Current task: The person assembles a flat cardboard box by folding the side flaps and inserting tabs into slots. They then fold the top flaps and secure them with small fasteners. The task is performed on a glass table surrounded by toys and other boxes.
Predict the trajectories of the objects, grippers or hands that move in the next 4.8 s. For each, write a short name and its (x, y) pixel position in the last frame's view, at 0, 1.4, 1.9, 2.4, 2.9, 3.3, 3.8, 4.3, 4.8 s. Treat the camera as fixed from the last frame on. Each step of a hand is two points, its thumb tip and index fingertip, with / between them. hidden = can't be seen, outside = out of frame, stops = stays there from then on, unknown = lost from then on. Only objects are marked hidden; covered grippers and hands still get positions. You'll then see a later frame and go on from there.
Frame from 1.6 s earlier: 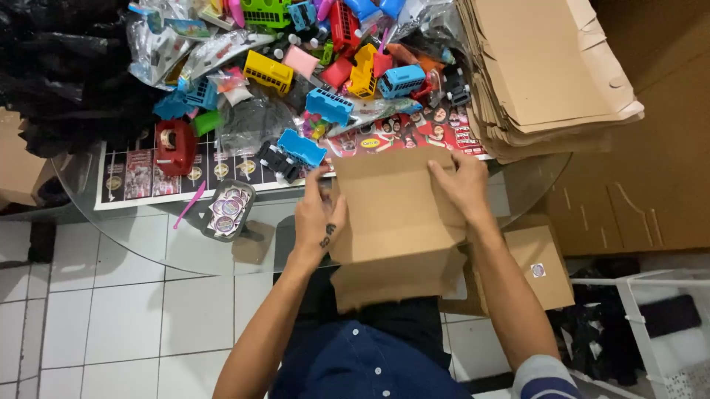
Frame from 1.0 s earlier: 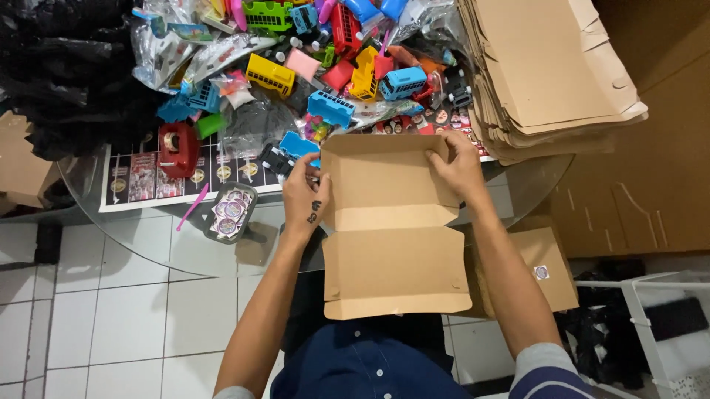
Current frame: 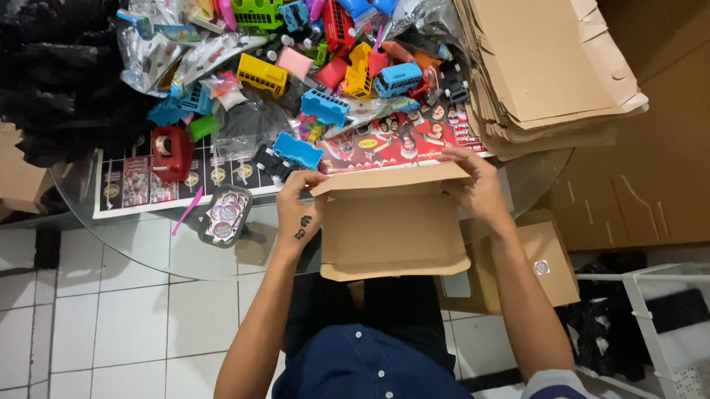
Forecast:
brown cardboard box blank: (393, 222) (399, 192) (404, 194) (390, 190) (373, 237) (369, 246) (386, 269) (390, 257) (374, 234)
left hand: (327, 182)/(329, 177) (350, 202)/(290, 150) (377, 227)/(357, 181) (344, 219)/(347, 219) (346, 218)/(328, 202) (330, 254)/(340, 234) (375, 245)/(375, 245) (324, 231)/(331, 231) (321, 211)/(305, 181)
right hand: (438, 185)/(441, 151) (457, 174)/(471, 163) (448, 177)/(471, 138) (451, 172)/(537, 123) (385, 223)/(385, 216) (384, 242)/(395, 232) (383, 249)/(385, 246) (437, 231)/(438, 231) (415, 212)/(408, 208)

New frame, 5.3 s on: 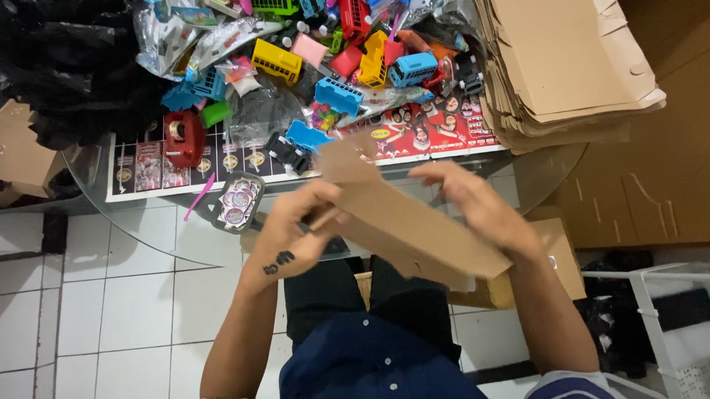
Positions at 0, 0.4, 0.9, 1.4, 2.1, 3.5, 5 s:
brown cardboard box blank: (399, 222) (398, 215) (397, 191) (404, 188) (415, 194) (414, 195) (411, 198)
left hand: (342, 215)/(349, 208) (321, 195)/(320, 166) (332, 205)/(336, 172) (352, 191)/(349, 191) (370, 209)/(352, 205) (367, 208)/(349, 192) (366, 211)/(361, 196)
right hand: (445, 178)/(410, 172) (461, 198)/(446, 201) (520, 106)/(509, 85) (452, 173)/(466, 151) (383, 230)/(378, 205) (380, 234)/(380, 204) (380, 235)/(372, 204)

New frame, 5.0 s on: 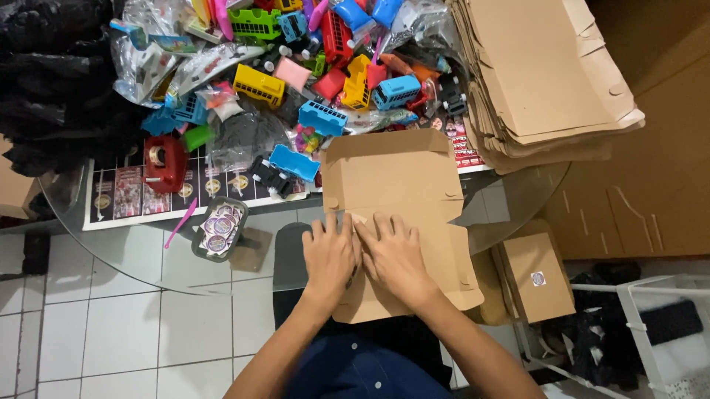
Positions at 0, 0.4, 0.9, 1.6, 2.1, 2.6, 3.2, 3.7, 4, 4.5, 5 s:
left hand: (351, 233)/(346, 218) (354, 250)/(346, 230) (384, 249)/(384, 216) (426, 230)/(433, 207) (430, 224)/(435, 204) (396, 244)/(404, 214) (373, 257)/(360, 223) (361, 257)/(353, 228) (359, 257)/(358, 226) (271, 230)/(263, 219) (150, 169)/(160, 178)
right hand: (365, 257)/(357, 226) (367, 258)/(364, 224) (451, 216)/(470, 197) (431, 237)/(434, 216) (438, 239)/(441, 221) (437, 219)/(455, 193) (455, 213)/(459, 199) (421, 236)/(430, 218) (420, 235)/(426, 220) (347, 252)/(347, 218) (347, 254)/(347, 219)

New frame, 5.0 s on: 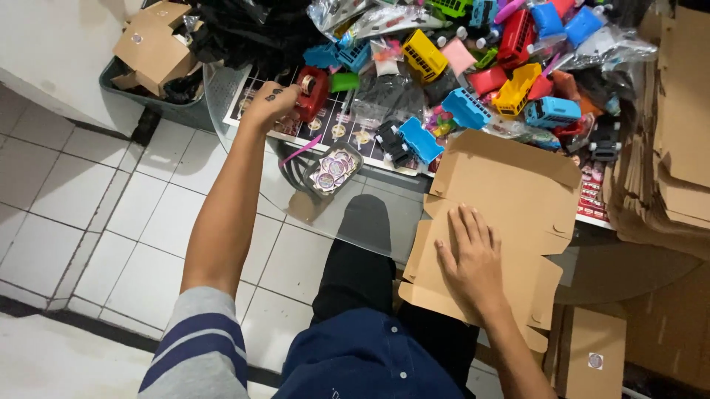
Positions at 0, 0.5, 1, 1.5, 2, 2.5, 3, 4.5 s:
piece of clear tape: hidden hidden (301, 94) (299, 97) (296, 117) (459, 220) (480, 252) (471, 239)
left hand: (298, 91)/(298, 103) (300, 93)/(302, 101) (299, 103)/(299, 108) (300, 107)/(301, 114) (296, 111)/(297, 115) (447, 220)/(454, 223) (469, 258)/(474, 257) (460, 232)/(457, 240)
right hand: (436, 243)/(450, 212) (437, 241)/(449, 211) (437, 239)/(449, 210) (436, 238)/(449, 208) (439, 239)/(465, 209) (462, 247)/(470, 220) (483, 252)/(483, 247) (482, 249)/(478, 241)

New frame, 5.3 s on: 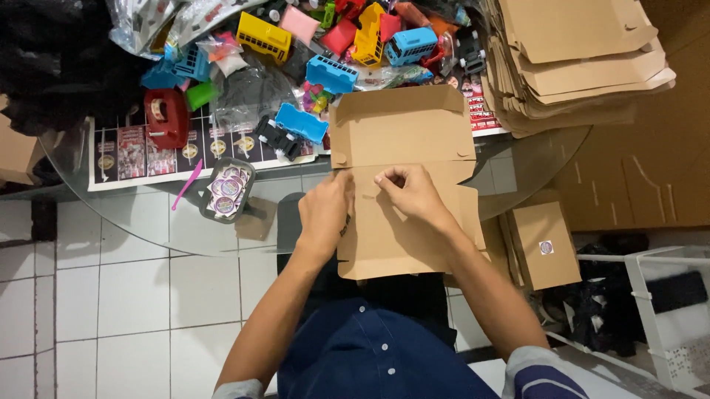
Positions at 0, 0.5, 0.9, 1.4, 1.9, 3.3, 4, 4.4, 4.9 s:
left hand: (345, 192)/(347, 179) (355, 190)/(352, 192) (352, 194)/(351, 191) (347, 196)/(349, 189) (348, 193)/(356, 187) (351, 204)/(355, 196) (353, 208)/(353, 188) (377, 213)/(369, 184) (371, 213)/(360, 184)

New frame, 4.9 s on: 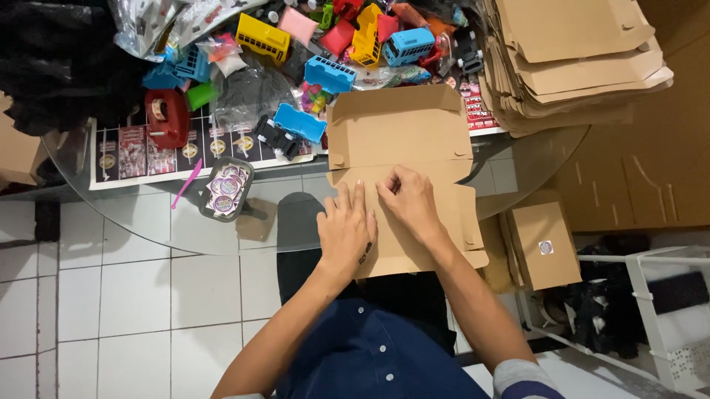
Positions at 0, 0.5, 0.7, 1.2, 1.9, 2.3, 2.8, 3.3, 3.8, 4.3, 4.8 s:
piece of clear tape: hidden hidden hidden hidden hidden hidden hidden (163, 128) (162, 130) (164, 143) (345, 184)
left hand: (370, 213)/(359, 184) (366, 216)/(349, 185) (368, 215)/(349, 183) (369, 216)/(348, 185) (280, 199)/(284, 179) (149, 128)/(151, 133) (156, 121)/(168, 132) (160, 137)/(169, 141) (160, 135)/(172, 142) (169, 143)/(176, 149) (338, 181)/(342, 182)
right hand: (377, 184)/(388, 192) (366, 194)/(367, 184) (374, 204)/(366, 184) (373, 208)/(364, 186) (375, 210)/(379, 187) (375, 210)/(377, 188) (375, 210)/(377, 189) (375, 210)/(377, 190) (374, 210)/(376, 188) (373, 210)/(376, 189) (392, 216)/(383, 195)

